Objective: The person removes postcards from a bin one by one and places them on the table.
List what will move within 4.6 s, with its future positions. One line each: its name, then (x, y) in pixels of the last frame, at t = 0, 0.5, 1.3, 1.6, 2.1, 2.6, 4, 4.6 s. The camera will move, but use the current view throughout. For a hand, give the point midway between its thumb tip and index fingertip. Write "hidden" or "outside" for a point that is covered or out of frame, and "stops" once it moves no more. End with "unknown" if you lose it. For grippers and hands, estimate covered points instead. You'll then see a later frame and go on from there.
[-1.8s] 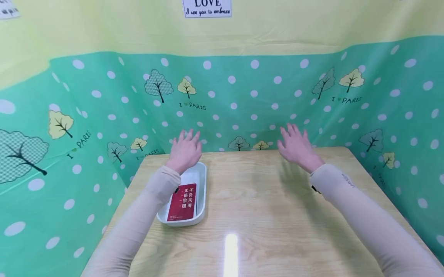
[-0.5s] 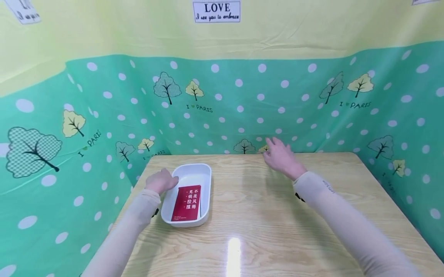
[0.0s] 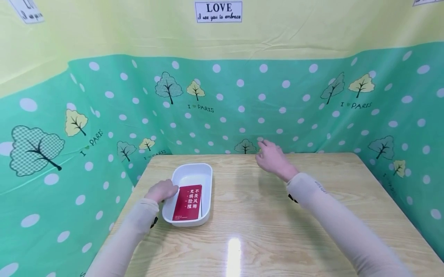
right hand: (256, 147) (237, 152) (203, 175) (195, 185) (191, 192) (188, 195) (193, 196) (193, 196)

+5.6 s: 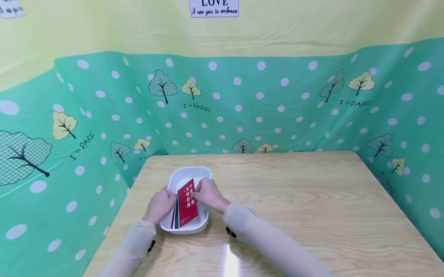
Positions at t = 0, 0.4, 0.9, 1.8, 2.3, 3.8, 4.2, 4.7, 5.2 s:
red postcard: (187, 203) (192, 197) (196, 191) (209, 182) (218, 176) (232, 177) (233, 178) (234, 182) (234, 182)
right hand: (190, 197) (196, 191) (202, 187) (217, 177) (227, 172) (240, 173) (241, 175) (241, 177) (241, 179)

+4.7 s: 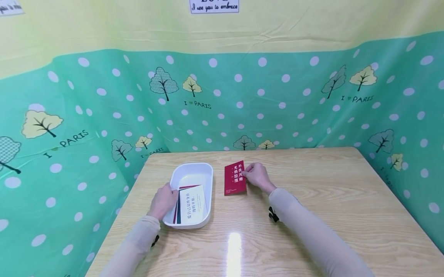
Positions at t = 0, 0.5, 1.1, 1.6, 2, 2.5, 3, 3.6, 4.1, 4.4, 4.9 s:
right hand: (242, 174) (243, 176) (242, 178) (243, 178) (240, 188) (239, 192) (239, 191) (238, 189) (237, 188) stops

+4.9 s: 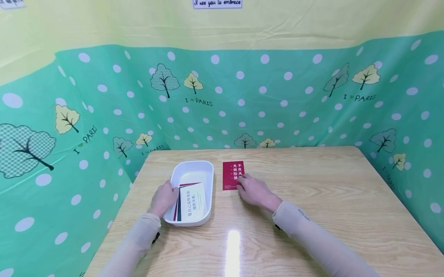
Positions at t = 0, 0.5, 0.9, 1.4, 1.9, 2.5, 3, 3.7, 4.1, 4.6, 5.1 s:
right hand: (234, 185) (231, 179) (227, 174) (223, 171) (209, 170) (195, 182) (193, 192) (190, 202) (189, 201) (191, 198) (194, 192)

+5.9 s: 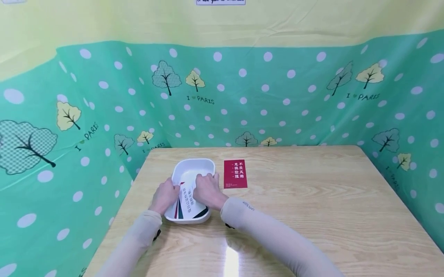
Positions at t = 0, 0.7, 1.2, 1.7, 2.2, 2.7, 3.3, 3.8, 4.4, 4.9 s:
white postcard: (192, 199) (191, 199) (193, 197) (197, 188) (205, 181) (212, 175) (226, 169) (238, 168) (248, 169) (251, 170)
right hand: (194, 191) (192, 191) (195, 184) (200, 177) (210, 172) (220, 166) (234, 163) (246, 163) (257, 164) (259, 166)

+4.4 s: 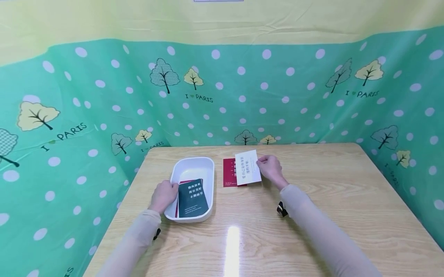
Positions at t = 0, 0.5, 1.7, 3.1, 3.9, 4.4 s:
right hand: (256, 163) (258, 164) (258, 167) (260, 166) (259, 183) (259, 184)

